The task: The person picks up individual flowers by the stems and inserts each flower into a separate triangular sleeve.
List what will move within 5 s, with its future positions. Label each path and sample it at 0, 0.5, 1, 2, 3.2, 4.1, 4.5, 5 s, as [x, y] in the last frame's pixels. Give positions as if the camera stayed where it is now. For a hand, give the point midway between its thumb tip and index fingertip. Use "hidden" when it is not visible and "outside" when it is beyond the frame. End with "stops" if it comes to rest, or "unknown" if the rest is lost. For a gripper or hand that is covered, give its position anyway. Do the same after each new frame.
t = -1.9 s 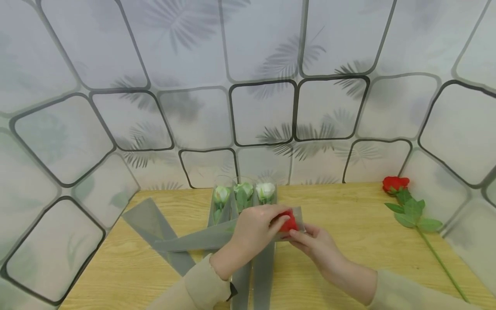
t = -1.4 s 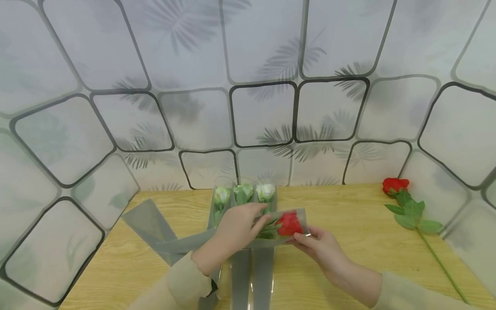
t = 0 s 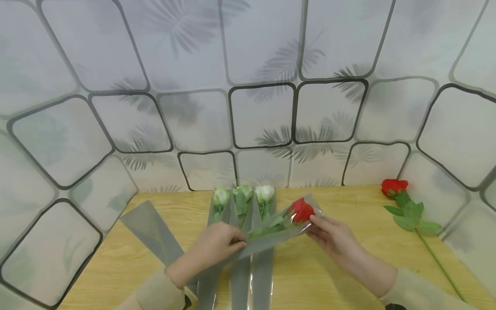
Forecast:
red rose in a gray sleeve: [254, 241] [264, 242] [276, 244] [288, 243] [287, 242] [288, 243] stops
left hand: [246, 244] [260, 248] [274, 249] [284, 243] [282, 239] [281, 237] [277, 236] [266, 235]
right hand: [308, 216] [309, 212] [294, 240] [297, 224] [294, 220] [296, 214] [290, 215] [276, 226]

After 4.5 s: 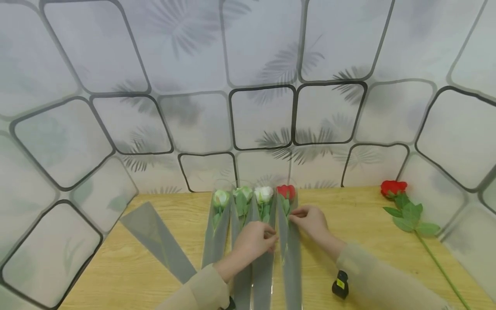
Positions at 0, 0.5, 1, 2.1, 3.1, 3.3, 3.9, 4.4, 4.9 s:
gray triangular sleeve: [157, 239] [157, 239] [157, 239] [157, 239] [157, 237] [164, 242] [169, 237] [177, 236] [207, 230]
left hand: [277, 237] [267, 236] [249, 236] [192, 241] [174, 240] [171, 241] [173, 235] [182, 227] [204, 230]
right hand: [290, 216] [276, 227] [259, 234] [230, 251] [217, 248] [219, 248] [221, 246] [220, 243] [223, 229]

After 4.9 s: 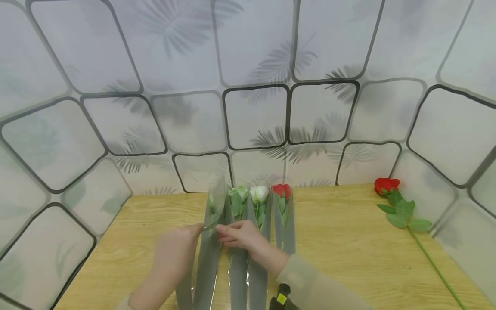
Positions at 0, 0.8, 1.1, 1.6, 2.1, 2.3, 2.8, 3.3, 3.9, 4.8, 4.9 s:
gray triangular sleeve: [201, 231] [229, 235] [226, 232] [227, 226] [233, 237] [233, 239] [228, 242] [225, 248] [224, 247] [224, 243] [224, 243]
left hand: [199, 231] [217, 244] [212, 243] [211, 234] [232, 233] [249, 227] [276, 230] [278, 234] [273, 231] stops
right hand: [218, 230] [256, 201] [268, 197] [278, 209] [275, 227] [275, 229] [274, 235] [275, 237] [282, 241] [285, 249] [285, 250]

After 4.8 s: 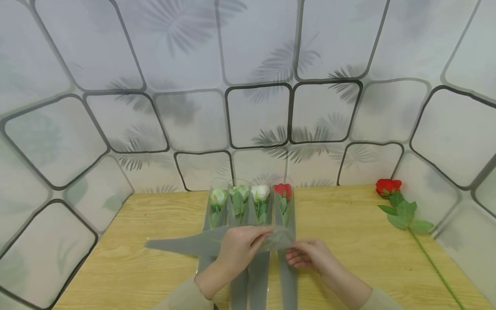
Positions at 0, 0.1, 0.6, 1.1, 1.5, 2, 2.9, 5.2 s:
gray triangular sleeve: [225, 241] [225, 241] [223, 245] [218, 250] [218, 250] stops
right hand: [286, 249] [286, 249] [287, 252] [308, 247] [335, 235] [373, 228] [418, 231] unknown

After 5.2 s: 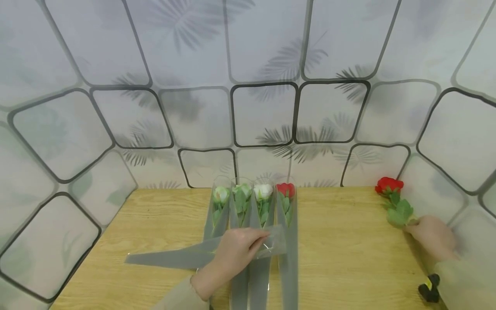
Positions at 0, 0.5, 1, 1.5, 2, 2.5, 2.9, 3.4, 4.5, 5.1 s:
red rose with leafy stem: hidden [393, 217] [375, 207] [363, 199] [357, 196] [350, 197] [343, 199] [339, 204] [312, 223] [300, 231]
left hand: [268, 237] [269, 235] [268, 234] [269, 236] [271, 239] [272, 237] [272, 235] [269, 232] [276, 229] [279, 229]

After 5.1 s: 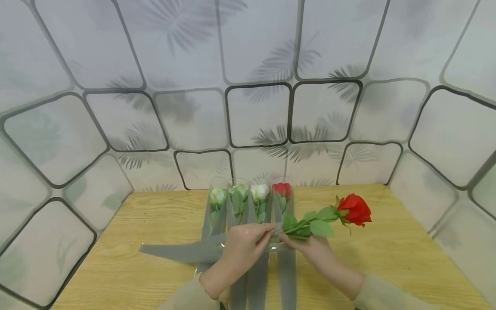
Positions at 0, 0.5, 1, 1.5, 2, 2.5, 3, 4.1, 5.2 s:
gray triangular sleeve: [220, 248] [221, 239] [216, 245] [216, 251] [219, 250] [223, 243] [217, 241] [217, 238] [221, 236]
red rose with leafy stem: [297, 229] [295, 229] [292, 229] [287, 229] [276, 233] [273, 236] [268, 231] [262, 230] [274, 228]
left hand: [276, 229] [274, 227] [267, 220] [269, 222] [275, 225] [277, 226] [269, 217] [268, 214] [275, 218]

